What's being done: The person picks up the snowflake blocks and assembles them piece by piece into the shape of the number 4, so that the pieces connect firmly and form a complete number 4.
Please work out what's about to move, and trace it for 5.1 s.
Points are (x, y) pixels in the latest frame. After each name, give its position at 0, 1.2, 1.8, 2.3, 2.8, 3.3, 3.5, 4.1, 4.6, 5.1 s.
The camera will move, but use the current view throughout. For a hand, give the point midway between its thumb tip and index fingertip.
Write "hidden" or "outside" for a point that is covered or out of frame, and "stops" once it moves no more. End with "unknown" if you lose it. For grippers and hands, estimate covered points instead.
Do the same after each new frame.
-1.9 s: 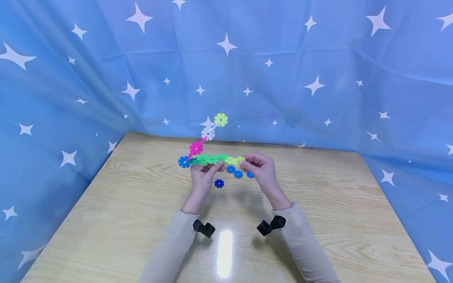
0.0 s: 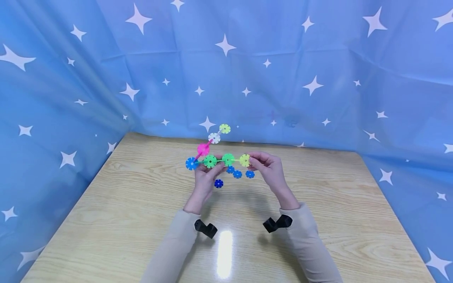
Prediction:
light blue snowflake block: (250, 174) (250, 174) (246, 175) (236, 169) (231, 165) (231, 162) (231, 164) (233, 163) (225, 162) (224, 162)
left hand: (228, 162) (228, 162) (226, 162) (227, 160) (228, 157) (228, 156) (228, 157) (231, 157) (223, 154) (223, 154)
right hand: (254, 157) (256, 176) (252, 175) (245, 171) (239, 169) (237, 168) (237, 170) (237, 170) (244, 173) (241, 173)

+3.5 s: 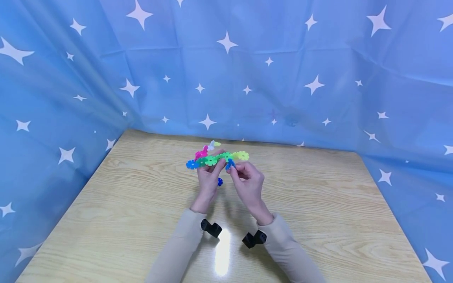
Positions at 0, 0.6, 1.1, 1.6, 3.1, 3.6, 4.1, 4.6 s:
light blue snowflake block: (237, 173) (237, 173) (237, 173) (238, 171) (236, 174) (230, 174) stops

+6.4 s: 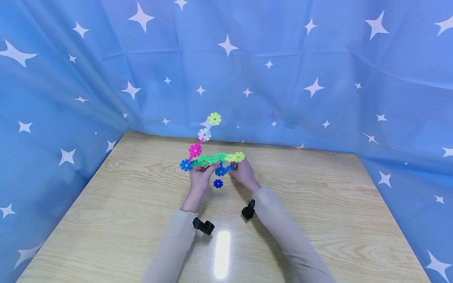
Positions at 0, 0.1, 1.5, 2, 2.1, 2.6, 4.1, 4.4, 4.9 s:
light blue snowflake block: (229, 168) (230, 168) (245, 146) (231, 150) (229, 150) (227, 151) (231, 150) (231, 151) (218, 149)
right hand: (235, 168) (235, 169) (253, 144) (237, 148) (235, 148) (232, 147) (236, 153) (236, 154) (240, 151)

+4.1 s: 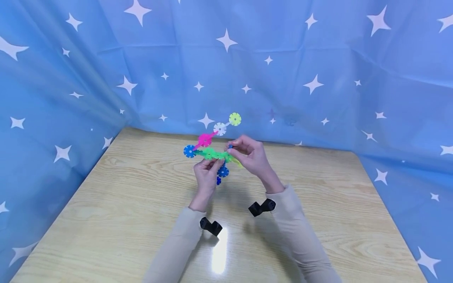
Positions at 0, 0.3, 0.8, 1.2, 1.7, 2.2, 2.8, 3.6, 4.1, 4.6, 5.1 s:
multicolored snowflake block assembly: (210, 154) (209, 154) (200, 156) (199, 157) (199, 157) (199, 158) (199, 158) (204, 160) (205, 161) (212, 149) (207, 146)
light blue snowflake block: (224, 164) (224, 164) (216, 161) (216, 160) (215, 161) (216, 161) (215, 162) (221, 164) (222, 165) (222, 165) (220, 160)
light blue snowflake block: (230, 148) (229, 149) (217, 146) (214, 146) (214, 146) (215, 147) (214, 147) (221, 149) (222, 151) (229, 156) (229, 148)
dark blue snowflake block: (218, 181) (218, 181) (218, 181) (218, 181) (215, 180) (218, 177) (227, 170) (237, 138) (224, 141) (223, 151) (233, 140)
left hand: (229, 159) (229, 158) (218, 156) (216, 156) (216, 156) (217, 156) (216, 157) (222, 159) (222, 161) (228, 159) (225, 154)
right hand: (235, 151) (235, 152) (238, 149) (225, 173) (220, 180) (221, 180) (234, 166) (245, 134) (232, 137) (229, 143) (241, 133)

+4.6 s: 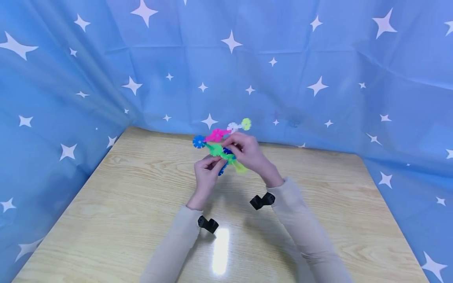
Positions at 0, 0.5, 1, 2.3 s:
multicolored snowflake block assembly: (216, 149) (211, 147) (209, 148) (223, 160)
light blue snowflake block: (226, 165) (223, 161) (219, 162) (238, 171)
light blue snowflake block: (222, 171) (220, 167) (217, 168) (237, 179)
dark blue snowflake block: (228, 151) (238, 141) (233, 145) (242, 146)
right hand: (233, 144) (245, 133) (240, 143) (251, 162)

